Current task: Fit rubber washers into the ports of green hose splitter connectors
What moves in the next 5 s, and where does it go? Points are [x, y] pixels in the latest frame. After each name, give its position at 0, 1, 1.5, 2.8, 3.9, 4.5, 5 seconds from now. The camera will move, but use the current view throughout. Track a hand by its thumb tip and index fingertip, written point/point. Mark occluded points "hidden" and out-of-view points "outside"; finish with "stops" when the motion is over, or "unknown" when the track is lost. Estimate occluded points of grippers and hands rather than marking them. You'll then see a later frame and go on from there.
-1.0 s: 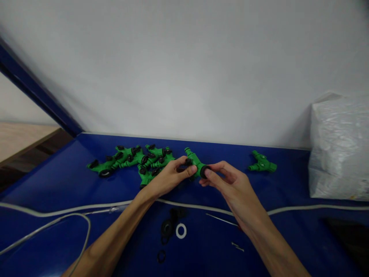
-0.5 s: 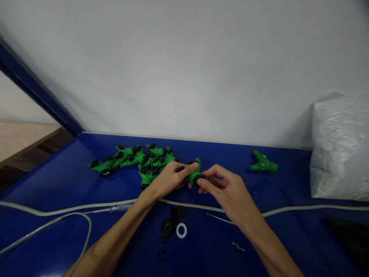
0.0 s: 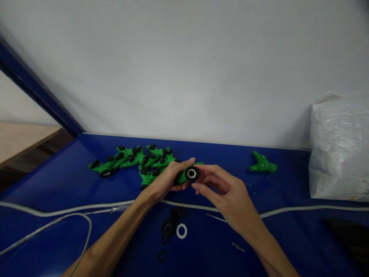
green hose splitter with black collar: [189, 174] [191, 172] [176, 175] [170, 173] stops
green hose splitter body: [263, 164] [263, 164] [263, 164] [199, 173] [179, 162] [194, 169] [200, 178]
small black valve knob: [182, 213] [182, 213] [182, 213] [182, 213] [180, 215] [214, 178] [219, 171]
left hand: [193, 159]/[188, 184] [151, 137]/[177, 145] [172, 147]/[193, 167] [195, 154]/[205, 160] [186, 148]/[191, 146] [193, 155]/[201, 156] [204, 163]/[207, 161]
right hand: [194, 186]/[193, 172] [197, 179]/[200, 172] [192, 181]/[191, 179] [206, 183]/[209, 171] [188, 219]/[174, 213] [217, 183]/[214, 172] [223, 176]/[220, 165]

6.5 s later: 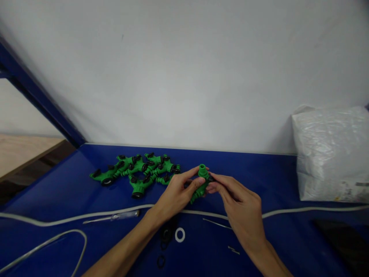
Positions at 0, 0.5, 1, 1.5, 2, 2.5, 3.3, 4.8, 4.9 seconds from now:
green hose splitter body: [201, 183] [201, 183] [203, 183] [204, 182] [194, 178] [194, 183] [196, 188] [198, 181] [197, 181]
small black valve knob: [210, 179] [211, 179] [209, 182] [210, 181] [203, 177] [196, 173] [201, 180] stops
small metal screw: [236, 252] [236, 252] [236, 252] [236, 252] [236, 252] [224, 227] [204, 186] hidden hidden
left hand: [205, 179]/[209, 170] [206, 181]/[210, 174] [206, 181]/[210, 175] [210, 183]/[212, 176] [202, 171]/[203, 166] [189, 160]/[208, 167] [194, 168]/[210, 173] [201, 175]/[206, 177] [201, 175]/[206, 177]
right hand: [214, 183]/[209, 176] [212, 182]/[210, 185] [214, 186]/[207, 180] [213, 186]/[207, 180] [225, 212]/[218, 207] [248, 254]/[223, 240] [211, 193]/[206, 194] [203, 182]/[202, 188] [202, 181]/[203, 187]

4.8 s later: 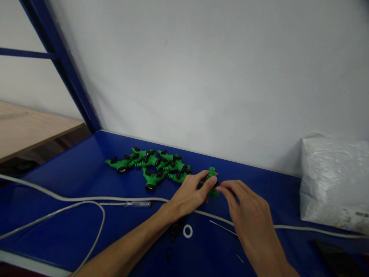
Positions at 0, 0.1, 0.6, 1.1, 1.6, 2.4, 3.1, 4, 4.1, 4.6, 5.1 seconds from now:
left hand: [218, 178]/[219, 181] [218, 178]/[219, 181] [216, 175]/[220, 177] [218, 178]/[220, 183] [217, 176]/[220, 188] [212, 170]/[219, 179] [213, 171]/[218, 181] [215, 173]/[217, 183] [215, 174]/[216, 183] [217, 177]/[219, 188] [217, 178]/[218, 191]
right hand: [223, 184]/[218, 190] [222, 184]/[218, 189] [218, 185]/[217, 194] [219, 184]/[221, 196] [219, 185]/[219, 190] [222, 184]/[220, 186] [221, 185]/[221, 183] [223, 191]/[213, 184] [222, 188]/[212, 185] [216, 187]/[218, 182] [214, 187]/[216, 184]

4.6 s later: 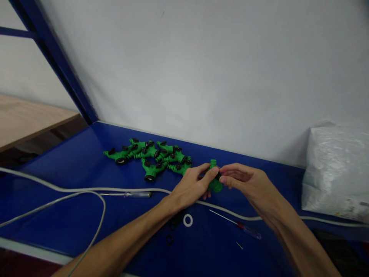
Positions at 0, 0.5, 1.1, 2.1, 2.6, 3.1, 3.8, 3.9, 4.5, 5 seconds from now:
green hose splitter body: [213, 179] [213, 180] [213, 180] [210, 177] [211, 176] [209, 176] [210, 176] [210, 176] [208, 174] [207, 173]
red-handled screwdriver: [238, 225] [238, 225] [238, 225] [238, 225] [249, 209] [261, 193] [247, 184] [240, 180] [233, 172] [234, 170]
left hand: [219, 168]/[220, 178] [219, 169]/[219, 182] [218, 169]/[220, 180] [219, 169]/[220, 168] [219, 168]/[218, 168] [215, 164]/[219, 165] [215, 165]/[219, 166] [215, 164]/[218, 167] [210, 158]/[217, 166] [211, 158]/[216, 166]

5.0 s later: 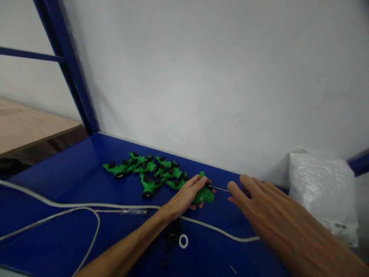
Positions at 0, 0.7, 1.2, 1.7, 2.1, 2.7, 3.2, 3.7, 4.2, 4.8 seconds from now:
small black valve knob: [208, 185] [210, 187] [209, 187] [209, 187] [208, 187] [208, 187] [206, 186] [203, 192] [203, 188] [207, 191]
red-handled screwdriver: [228, 191] [226, 192] [231, 195] [230, 194] [236, 201] [229, 197] [225, 195] [213, 199] [215, 198] [226, 198]
left hand: [208, 177]/[211, 184] [210, 178]/[211, 187] [210, 179]/[211, 187] [209, 179]/[209, 186] [208, 180]/[209, 186] [208, 180]/[208, 186] [208, 180]/[211, 183] [206, 184]/[208, 189] [207, 181]/[207, 184] [208, 186]/[209, 188]
right hand: [249, 197]/[229, 195] [259, 200]/[229, 197] [268, 206]/[232, 199] [239, 199]/[227, 199] [242, 202]/[232, 199] [241, 200]/[227, 199] [249, 212]/[226, 198] [226, 215]/[217, 210] [226, 212]/[214, 203] [245, 225]/[224, 207]

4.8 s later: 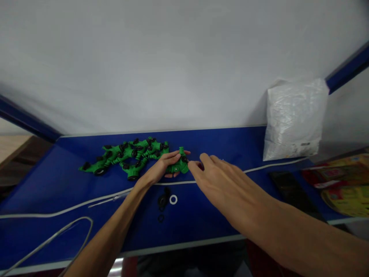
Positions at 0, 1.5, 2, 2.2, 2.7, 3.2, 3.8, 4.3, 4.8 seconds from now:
red-handled screwdriver: [196, 162] [206, 165] [202, 168] [199, 166] [204, 168] [199, 167] [199, 172] [200, 171] [195, 169]
right hand: [212, 179]/[195, 170] [209, 170]/[204, 166] [214, 174]/[198, 167] [206, 170]/[200, 174] [216, 173]/[200, 166] [201, 167]/[195, 174] [213, 178]/[196, 168] [198, 172]/[195, 171] [207, 173]/[195, 169]

